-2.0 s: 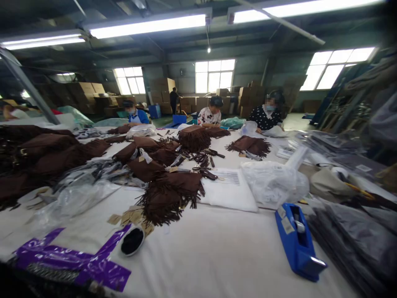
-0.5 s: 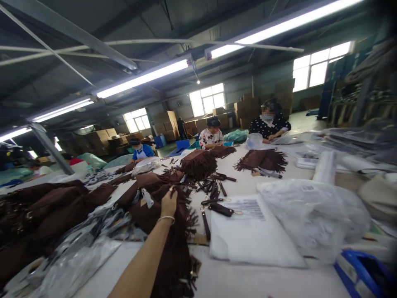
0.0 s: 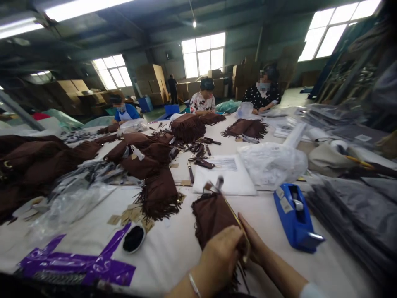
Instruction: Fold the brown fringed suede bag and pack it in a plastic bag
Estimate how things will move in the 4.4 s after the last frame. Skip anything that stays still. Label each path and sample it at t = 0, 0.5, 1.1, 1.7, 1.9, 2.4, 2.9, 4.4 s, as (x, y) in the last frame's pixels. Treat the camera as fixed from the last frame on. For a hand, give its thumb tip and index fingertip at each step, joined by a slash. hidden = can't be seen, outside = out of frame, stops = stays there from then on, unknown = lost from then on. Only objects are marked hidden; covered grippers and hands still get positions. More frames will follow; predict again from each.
brown fringed suede bag: (215, 228) (233, 240) (219, 234) (227, 235) stops
left hand: (240, 260)/(243, 235) (203, 244)/(206, 235) (215, 277)/(222, 277) (177, 278)/(177, 262) (172, 267)/(175, 255) (170, 260)/(173, 250) (180, 270)/(181, 263) (188, 255)/(198, 253)
right hand: (238, 216)/(224, 220) (237, 221)/(230, 215) (234, 253)/(214, 243) (228, 257)/(219, 240) outside/(187, 293) (206, 255)/(202, 251) (195, 278)/(186, 267) (212, 254)/(199, 243)

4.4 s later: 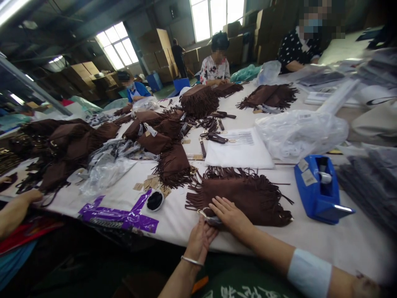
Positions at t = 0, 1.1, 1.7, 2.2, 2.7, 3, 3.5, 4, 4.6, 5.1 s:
brown fringed suede bag: (242, 199) (243, 201) (246, 201) (245, 203) (243, 201) (240, 202) (240, 200) (243, 205) (237, 207) (238, 208)
left hand: (200, 214)/(209, 214) (222, 208)/(223, 195) (227, 209)/(231, 196) (231, 210)/(237, 197) (234, 210)/(237, 197) (252, 227)/(257, 206) (257, 218)/(274, 210) (264, 238)/(283, 227) (194, 199)/(193, 195) (208, 179)/(213, 186)
right hand: (222, 215)/(210, 206) (227, 248)/(215, 227) (232, 251)/(218, 234) (266, 185)/(262, 171) (282, 202)/(272, 186) (286, 211)/(274, 193) (294, 234)/(277, 227) (307, 198)/(285, 184) (266, 209)/(255, 196) (267, 178)/(257, 186)

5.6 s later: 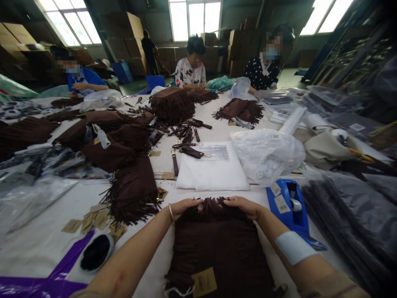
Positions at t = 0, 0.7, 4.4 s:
brown fringed suede bag: (215, 248) (222, 268) hidden
left hand: (203, 201)/(209, 207) (202, 281)/(214, 270) (209, 190)/(209, 196)
right hand: (225, 202)/(216, 203) (242, 233)/(228, 222) (216, 201)/(215, 203)

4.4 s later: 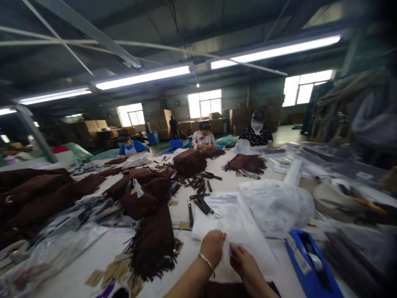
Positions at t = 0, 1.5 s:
translucent plastic packing bag: (227, 228) (227, 246)
left hand: (227, 242)/(228, 251) (185, 248)/(190, 233)
right hand: (233, 252)/(234, 257) (283, 264)/(274, 259)

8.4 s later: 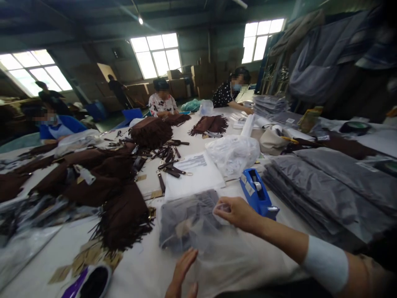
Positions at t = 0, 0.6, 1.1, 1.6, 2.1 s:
small white packet: (222, 210) (211, 247) hidden hidden hidden
left hand: (194, 280)/(195, 254) (207, 273)/(208, 272) (186, 267)/(193, 250) (168, 294)/(184, 269) outside/(186, 273)
right hand: (216, 212)/(218, 211) (214, 230)/(211, 232) (198, 280)/(197, 277) (228, 260)/(228, 260) (247, 256)/(228, 246)

